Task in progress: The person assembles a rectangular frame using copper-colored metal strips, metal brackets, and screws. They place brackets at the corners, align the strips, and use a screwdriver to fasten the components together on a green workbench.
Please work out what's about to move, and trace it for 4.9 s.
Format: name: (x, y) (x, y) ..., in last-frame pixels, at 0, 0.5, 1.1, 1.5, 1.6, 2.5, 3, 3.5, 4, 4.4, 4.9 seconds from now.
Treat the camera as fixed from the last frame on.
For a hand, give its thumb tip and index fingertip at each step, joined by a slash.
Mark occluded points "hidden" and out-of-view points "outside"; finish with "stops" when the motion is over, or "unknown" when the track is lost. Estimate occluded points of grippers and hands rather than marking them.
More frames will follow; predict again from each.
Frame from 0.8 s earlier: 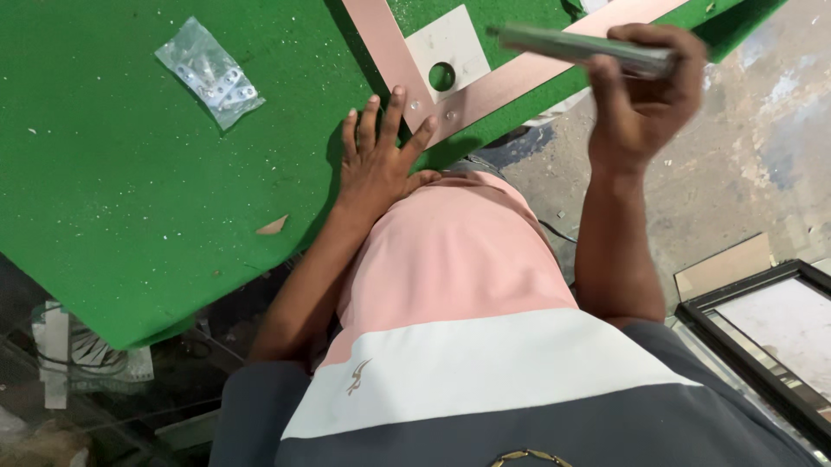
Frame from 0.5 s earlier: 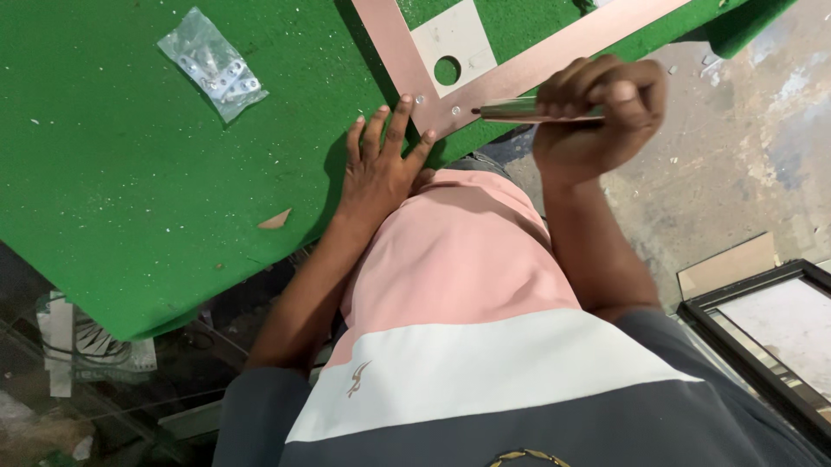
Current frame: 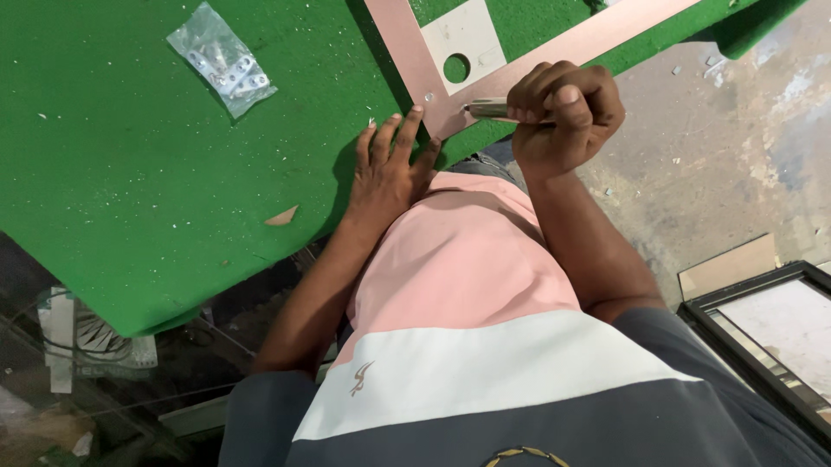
silver cylindrical metal driver tool: (517, 110) (495, 89) (509, 105) (511, 109) (485, 107) (435, 76) (456, 83) (445, 184) (507, 205) (696, 93) (779, 37)
white square plate with a round hole: (460, 49) (460, 49) (460, 49) (460, 49) (460, 49) (460, 49) (460, 49) (460, 49) (460, 49) (457, 20) outside
left hand: (433, 169)/(439, 135) (472, 156)/(451, 107) (493, 134)/(508, 115) (459, 115)/(442, 90) (431, 107)/(413, 94) (487, 114)/(484, 83) (475, 123)/(476, 109) (421, 171)/(414, 160) (475, 205)/(476, 172) (540, 30)/(464, 18) (553, 9)/outside
right hand: (569, 92)/(555, 105) (492, 101)/(486, 95) (476, 97)/(489, 112) (544, 105)/(536, 113) (529, 91)/(522, 106) (448, 101)/(426, 88) (436, 88)/(441, 98) (446, 197)/(453, 185) (489, 209)/(491, 178) (690, 112)/(705, 89) (760, 72)/(786, 57)

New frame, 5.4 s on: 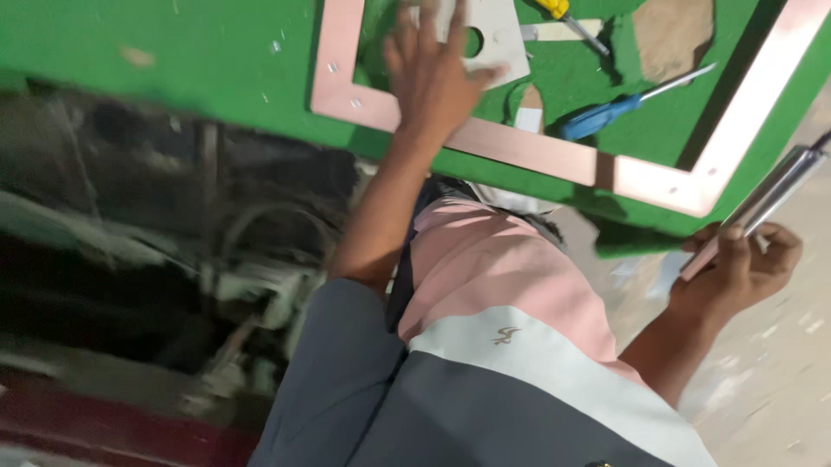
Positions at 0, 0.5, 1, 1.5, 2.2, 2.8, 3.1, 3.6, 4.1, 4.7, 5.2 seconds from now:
silver cylindrical metal driver tool: (756, 208) outside outside outside stops
white square plate with a round hole: (473, 36) (465, 36) (465, 36) (456, 38) outside outside (637, 88) (653, 89) (650, 111) (653, 121) (651, 133)
left hand: (492, 68)/outside (309, 85)/(295, 86) (294, 89)/(295, 100) (481, 63)/(434, 17) (452, 8)/outside outside (625, 143)/(623, 64) (637, 133)/(642, 69) (623, 145)/(636, 113) (632, 152)/(662, 87) (631, 155)/(658, 113)
right hand: (727, 231)/(749, 235) outside (784, 100)/(820, 85) (652, 55)/(670, 44) (598, 111)/(613, 101) (694, 190)/(696, 191) (651, 182)/(674, 165) (627, 200)/(660, 162) (612, 202)/(655, 154) (621, 200)/(653, 159) (622, 199)/(649, 163)

